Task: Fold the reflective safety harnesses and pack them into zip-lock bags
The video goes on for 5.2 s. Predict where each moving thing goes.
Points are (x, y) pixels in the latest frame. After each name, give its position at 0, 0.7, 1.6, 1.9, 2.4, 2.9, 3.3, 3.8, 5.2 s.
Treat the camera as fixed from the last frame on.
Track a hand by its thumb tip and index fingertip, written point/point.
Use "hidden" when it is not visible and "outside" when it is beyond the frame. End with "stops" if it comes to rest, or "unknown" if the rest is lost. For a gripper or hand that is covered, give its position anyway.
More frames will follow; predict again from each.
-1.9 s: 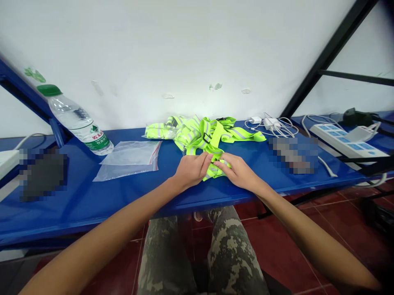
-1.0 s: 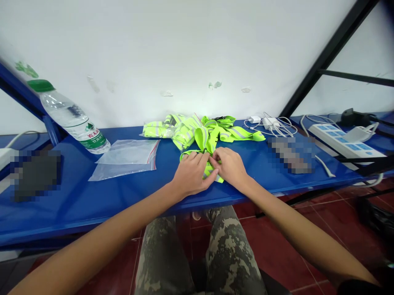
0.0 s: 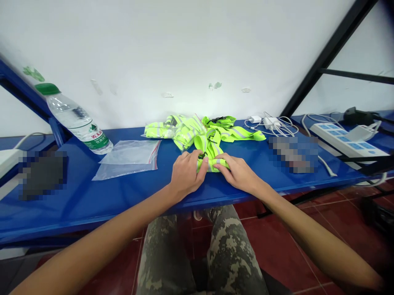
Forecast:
neon yellow reflective harness: (211, 159) (209, 163) (211, 162) (211, 162) (220, 163) (229, 166) (231, 170) (225, 172) (190, 148)
left hand: (206, 159)/(203, 155) (202, 152)/(199, 148) (204, 150)/(202, 153) (204, 149)/(201, 148) (209, 150)/(211, 144) (232, 185)/(223, 159) (229, 184)/(224, 164) (227, 178)/(222, 165) (159, 130)/(161, 135)
right hand: (215, 166)/(213, 162) (213, 159)/(214, 158) (219, 158)/(219, 157) (221, 155)/(220, 157) (228, 155)/(226, 151) (224, 158)/(225, 155) (223, 159)/(224, 157) (224, 190)/(216, 164) (187, 155)/(188, 147)

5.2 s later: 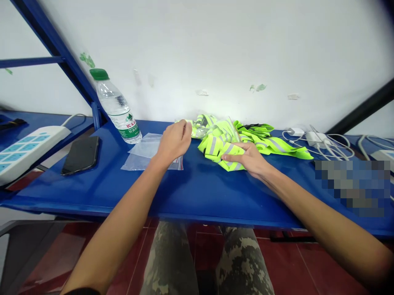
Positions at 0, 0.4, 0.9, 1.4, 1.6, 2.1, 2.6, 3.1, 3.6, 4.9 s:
neon yellow reflective harness: (224, 153) (226, 153) (234, 150) (232, 156) (231, 160) (230, 156) (226, 154) (222, 156) (215, 145) (217, 145)
clear zip-lock bag: (154, 147) (154, 148) (181, 144) (179, 144) (184, 132) (199, 131) (209, 139) (217, 147) stops
left hand: (194, 128)/(193, 133) (180, 150)/(184, 140) (210, 149)/(208, 129) (208, 145)/(202, 119) (211, 147)/(214, 122) (225, 157)/(238, 136) (232, 165)/(244, 145) (238, 172)/(240, 150) (213, 163)/(220, 153) (202, 127)/(200, 130)
right hand: (221, 161)/(221, 151) (223, 160)/(222, 150) (233, 154)/(230, 146) (230, 161)/(228, 154) (227, 163)/(225, 157) (229, 159)/(228, 147) (228, 154)/(233, 150) (229, 151)/(235, 154) (230, 152)/(237, 153) (241, 148)/(243, 136)

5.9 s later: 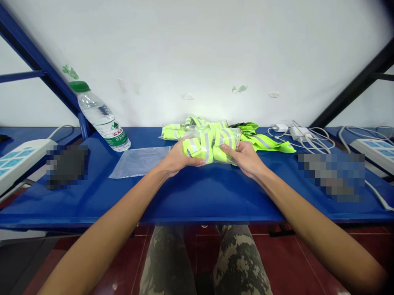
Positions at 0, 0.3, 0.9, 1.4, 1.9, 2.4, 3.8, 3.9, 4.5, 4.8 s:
neon yellow reflective harness: (208, 146) (208, 144) (204, 158) (203, 155) (203, 156) (203, 158) stops
clear zip-lock bag: (209, 145) (209, 143) (206, 158) (204, 155) (204, 156) (204, 158) stops
left hand: (207, 163)/(202, 139) (207, 164)/(201, 143) (228, 144)/(217, 149) (226, 136)/(220, 140) (223, 131)/(220, 134) (225, 136)/(223, 139) (225, 145)/(221, 150) stops
right hand: (221, 146)/(219, 146) (220, 155)/(220, 155) (218, 164)/(218, 161) (219, 152)/(222, 159) (223, 150)/(224, 151) (224, 153)/(227, 143) (225, 149)/(226, 146) (223, 152)/(226, 149) (223, 155)/(225, 151) (225, 152)/(226, 149)

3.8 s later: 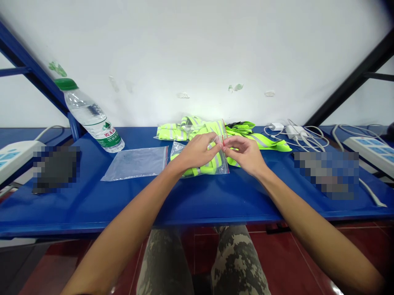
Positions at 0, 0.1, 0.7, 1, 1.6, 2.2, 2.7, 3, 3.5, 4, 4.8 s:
left hand: (221, 145)/(217, 150) (221, 144)/(218, 149) (219, 141)/(215, 146) (221, 143)/(217, 148) (223, 147)/(219, 149) (219, 140)/(215, 144) (215, 136)/(213, 141) (215, 140)/(213, 144) (219, 143)/(217, 148) (221, 141)/(218, 147) (217, 133)/(216, 138)
right hand: (221, 149)/(223, 146) (219, 152)/(222, 149) (220, 155)/(222, 151) (221, 152)/(223, 149) (222, 149)/(226, 145) (220, 155)/(224, 153) (219, 158)/(224, 150) (218, 158)/(224, 148) (217, 157)/(225, 147) (217, 154)/(226, 145) (217, 151)/(224, 157)

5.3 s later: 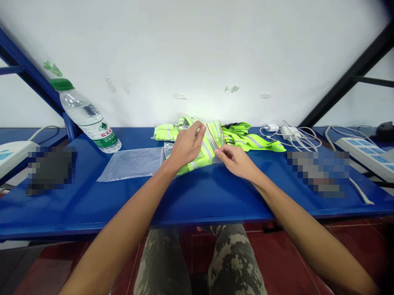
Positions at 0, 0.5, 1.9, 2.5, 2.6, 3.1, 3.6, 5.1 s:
neon yellow reflective harness: (195, 156) (192, 153) (194, 154) (195, 155) (195, 159) (212, 139) (215, 149) (202, 126)
clear zip-lock bag: (195, 155) (193, 152) (194, 153) (196, 154) (196, 158) (214, 138) (217, 148) (202, 126)
bagged neon yellow harness: (209, 129) (209, 129) (209, 129) (209, 129) (209, 129) (209, 129) (209, 129) (185, 130)
left hand: (206, 127)/(205, 134) (198, 122)/(198, 129) (200, 123)/(201, 130) (205, 127)/(205, 133) (212, 133)/(211, 137) (196, 120)/(189, 117) (207, 131)/(205, 146) (187, 123)/(188, 121)
right hand: (214, 151)/(221, 160) (214, 151)/(223, 162) (213, 152)/(216, 154) (212, 153)/(214, 153) (207, 162)/(211, 158) (221, 144)/(219, 141) (218, 143)/(220, 146) (206, 138)/(204, 117)

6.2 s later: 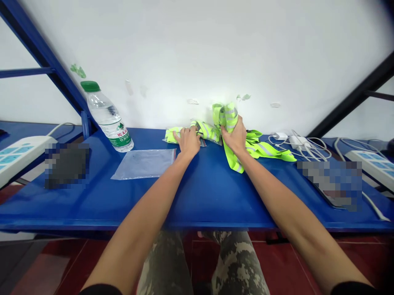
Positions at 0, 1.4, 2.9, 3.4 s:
neon yellow reflective harness: (225, 117) (193, 116) (197, 126) (197, 126)
clear zip-lock bag: (225, 116) (194, 115) (198, 124) (198, 124)
neon yellow reflective harness with black buckles: (259, 148) (259, 148) (252, 152) (237, 154)
bagged neon yellow harness: (206, 132) (197, 135) (227, 129) (227, 129)
left hand: (197, 135)/(197, 130) (198, 149)/(197, 144) (241, 145)/(232, 143) (222, 139)/(219, 125)
right hand: (223, 126)/(233, 115) (200, 121)/(191, 109) (244, 160)/(240, 154) (242, 147)/(245, 136)

